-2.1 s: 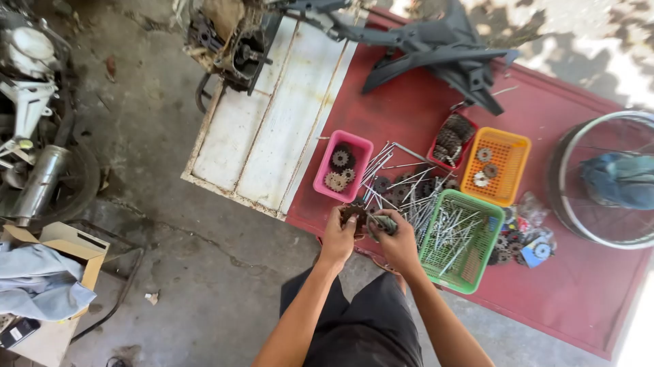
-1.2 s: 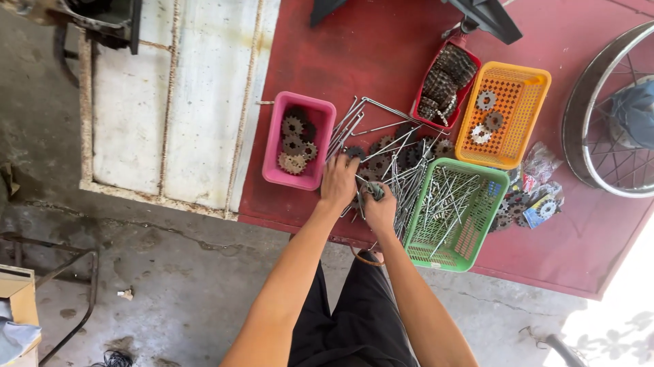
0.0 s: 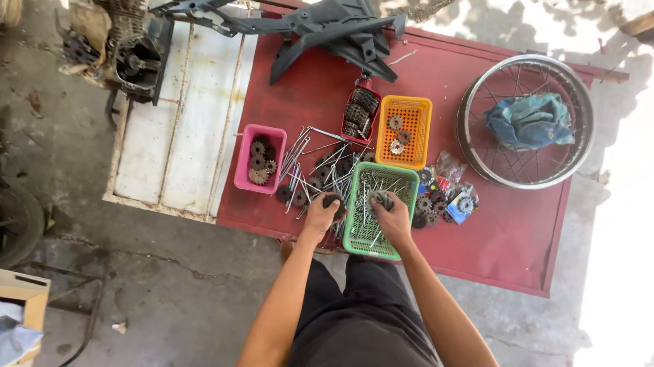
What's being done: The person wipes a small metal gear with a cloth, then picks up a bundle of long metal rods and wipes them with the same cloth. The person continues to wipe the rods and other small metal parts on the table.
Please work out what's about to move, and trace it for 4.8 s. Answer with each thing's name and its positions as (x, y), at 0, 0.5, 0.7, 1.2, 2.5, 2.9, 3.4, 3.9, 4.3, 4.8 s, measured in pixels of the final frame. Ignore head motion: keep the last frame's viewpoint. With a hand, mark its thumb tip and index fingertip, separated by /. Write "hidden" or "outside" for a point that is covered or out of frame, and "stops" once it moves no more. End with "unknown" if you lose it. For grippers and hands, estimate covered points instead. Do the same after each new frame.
small dark metal gear: (332, 203) (341, 198) (341, 197) (346, 195) (316, 214) (297, 209) (315, 200) (343, 219) (327, 212) (290, 207)
grey-green cloth: (382, 200) (345, 193) (346, 194) (350, 194) (314, 229) (299, 217) (323, 217) (350, 226) (344, 219) (324, 244)
left hand: (339, 201)/(339, 195) (336, 197)/(336, 193) (338, 195)/(340, 192) (343, 194)/(345, 190) (298, 202)/(321, 195) (277, 194)/(305, 192) (279, 178)/(317, 176) (306, 200)/(352, 189) (282, 191)/(330, 185) (271, 179)/(288, 185)
right hand: (372, 201)/(374, 196) (345, 197)/(338, 189) (349, 198)/(341, 190) (353, 199)/(346, 189) (320, 237)/(306, 219) (305, 219)/(291, 202) (331, 217)/(312, 206) (360, 220)/(338, 213) (355, 219)/(333, 210) (319, 239)/(313, 228)

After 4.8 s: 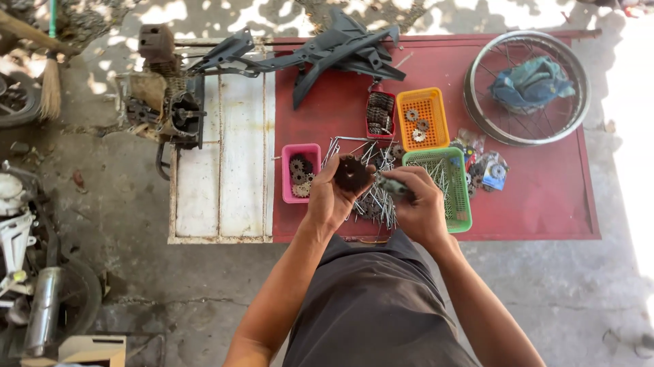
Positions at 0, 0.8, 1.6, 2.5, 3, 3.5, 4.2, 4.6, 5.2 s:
small dark metal gear: (352, 174) (390, 181) (371, 190) (374, 200) (400, 200) (388, 196) (371, 192) (392, 193) (397, 196)
grey-green cloth: (393, 187) (410, 205) (385, 209) (418, 216) (461, 194) (439, 215) (421, 209) (458, 190) (456, 207)
left hand: (332, 154)/(346, 157) (361, 169)/(391, 153) (341, 183)/(375, 179) (376, 181)/(383, 188) (402, 184)/(398, 186) (382, 178)/(394, 184) (376, 178)/(373, 183) (388, 178)/(396, 182) (394, 183)/(401, 185)
right hand: (387, 186)/(382, 174) (411, 202)/(397, 195) (395, 206)/(376, 201) (406, 209)/(401, 208) (446, 193)/(445, 186) (425, 206)/(418, 207) (414, 202)/(403, 199) (448, 180)/(442, 184) (437, 203)/(434, 201)

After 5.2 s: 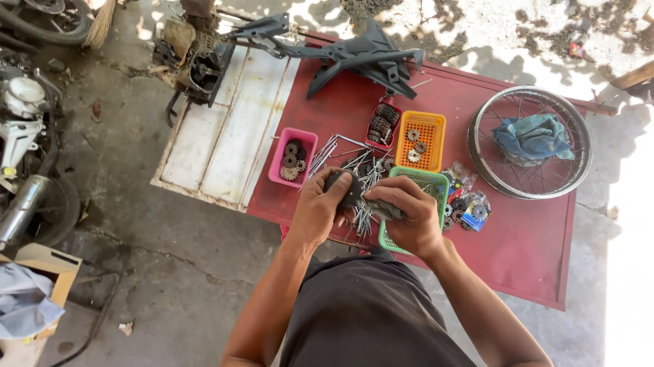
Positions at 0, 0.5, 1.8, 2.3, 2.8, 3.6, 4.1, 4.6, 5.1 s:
small dark metal gear: (343, 189) (310, 166) (345, 172) (323, 158) (334, 159) (359, 166) (321, 150) (334, 155) (352, 160)
grey-green cloth: (384, 208) (331, 191) (396, 185) (357, 173) (372, 178) (406, 189) (339, 178) (357, 181) (387, 187)
left hand: (344, 174)/(351, 180) (309, 148)/(317, 156) (347, 165)/(347, 164) (330, 152)/(332, 148) (338, 151)/(340, 145) (363, 155)/(359, 151) (321, 137)/(324, 132) (331, 140)/(330, 138) (346, 145)/(348, 142)
right hand: (369, 199)/(367, 196) (330, 180)/(319, 174) (389, 174)/(376, 172) (351, 159)/(341, 154) (377, 175)/(360, 163) (407, 176)/(388, 176) (345, 169)/(326, 159) (358, 167)/(343, 162) (377, 178)/(372, 168)

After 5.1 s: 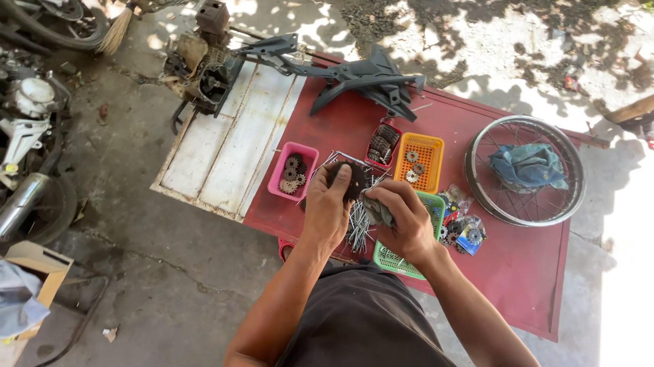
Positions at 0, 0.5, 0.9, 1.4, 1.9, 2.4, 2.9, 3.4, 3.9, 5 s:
small dark metal gear: (348, 180) (312, 163) (297, 156) (342, 170) (353, 177) (308, 172) (319, 179) (313, 198) (286, 195) (285, 165)
grey-green cloth: (379, 210) (345, 190) (324, 193) (377, 197) (396, 198) (367, 188) (321, 195) (348, 208) (304, 193) (349, 215)
bundle of long metal rods: (360, 219) (360, 219) (360, 219) (360, 219) (360, 219) (360, 219) (360, 219) (360, 219) (360, 219) (337, 223)
left hand: (344, 166)/(346, 163) (314, 151)/(316, 152) (305, 144)/(307, 145) (338, 158)/(334, 161) (348, 169)/(344, 159) (295, 138)/(332, 139) (292, 143)/(347, 139) (287, 173)/(314, 173) (294, 204)/(292, 204) (332, 230)/(329, 236)
right hand: (370, 201)/(366, 191) (348, 185)/(339, 177) (332, 191)/(317, 173) (381, 198)/(368, 184) (400, 193)/(384, 182) (357, 184)/(357, 169) (333, 203)/(310, 183) (345, 213)/(332, 202) (298, 197)/(297, 190) (342, 213)/(356, 215)

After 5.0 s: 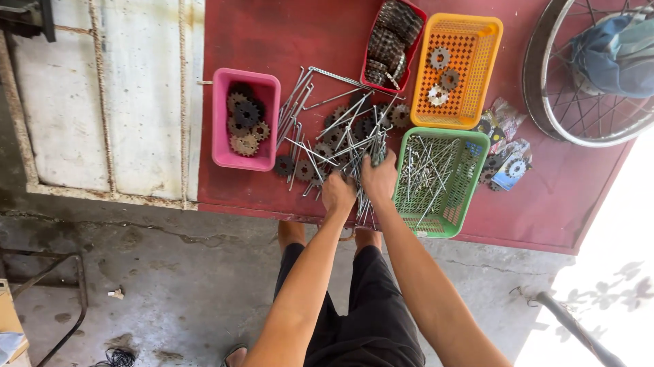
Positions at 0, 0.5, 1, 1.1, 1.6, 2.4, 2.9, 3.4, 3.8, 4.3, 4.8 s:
grey-green cloth: (377, 156) (380, 139) (386, 149) (390, 150) (424, 159) outside (579, 303) (482, 327) hidden hidden outside
bundle of long metal rods: (360, 168) (364, 152) (372, 150) (376, 149) (405, 152) (519, 187) (522, 290) (468, 278) outside outside (546, 359)
left hand: (353, 178)/(348, 182) (356, 135)/(354, 134) (376, 138)/(377, 134) (381, 140)/(383, 135) (404, 172)/(431, 132) (593, 230)/(578, 230) outside/(561, 359) outside outside outside unknown
right hand: (366, 156)/(387, 150) (373, 140)/(379, 142) (379, 146)/(381, 139) (383, 148)/(385, 139) (408, 153)/(411, 144) (644, 298)/(649, 267) (524, 314)/(518, 277) (431, 337)/(466, 288) unknown

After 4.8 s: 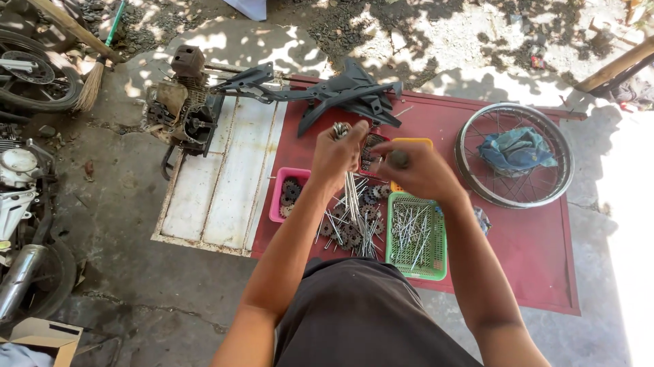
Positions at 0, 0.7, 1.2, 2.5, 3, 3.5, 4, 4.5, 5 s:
grey-green cloth: (399, 159) (378, 161) (388, 175) (429, 169) (385, 183) (375, 187) (421, 182) (437, 181) (373, 188)
bundle of long metal rods: (346, 168) (360, 165) (350, 156) (373, 180) (347, 182) (328, 181) (368, 216) (363, 229) (345, 212)
left hand: (362, 125)/(357, 142) (359, 134)/(370, 135) (349, 132)/(359, 126) (378, 166)/(389, 169) (347, 157)/(356, 159) (338, 166)/(342, 169) (378, 201)/(382, 208) (373, 216)/(378, 218) (360, 199)/(359, 200)
right hand: (380, 170)/(375, 156) (355, 164)/(372, 179) (370, 181)/(364, 184) (407, 173)/(408, 183) (363, 189)/(368, 197) (350, 186)/(351, 188) (401, 176)/(402, 183) (423, 166)/(416, 173) (361, 190)/(366, 173)

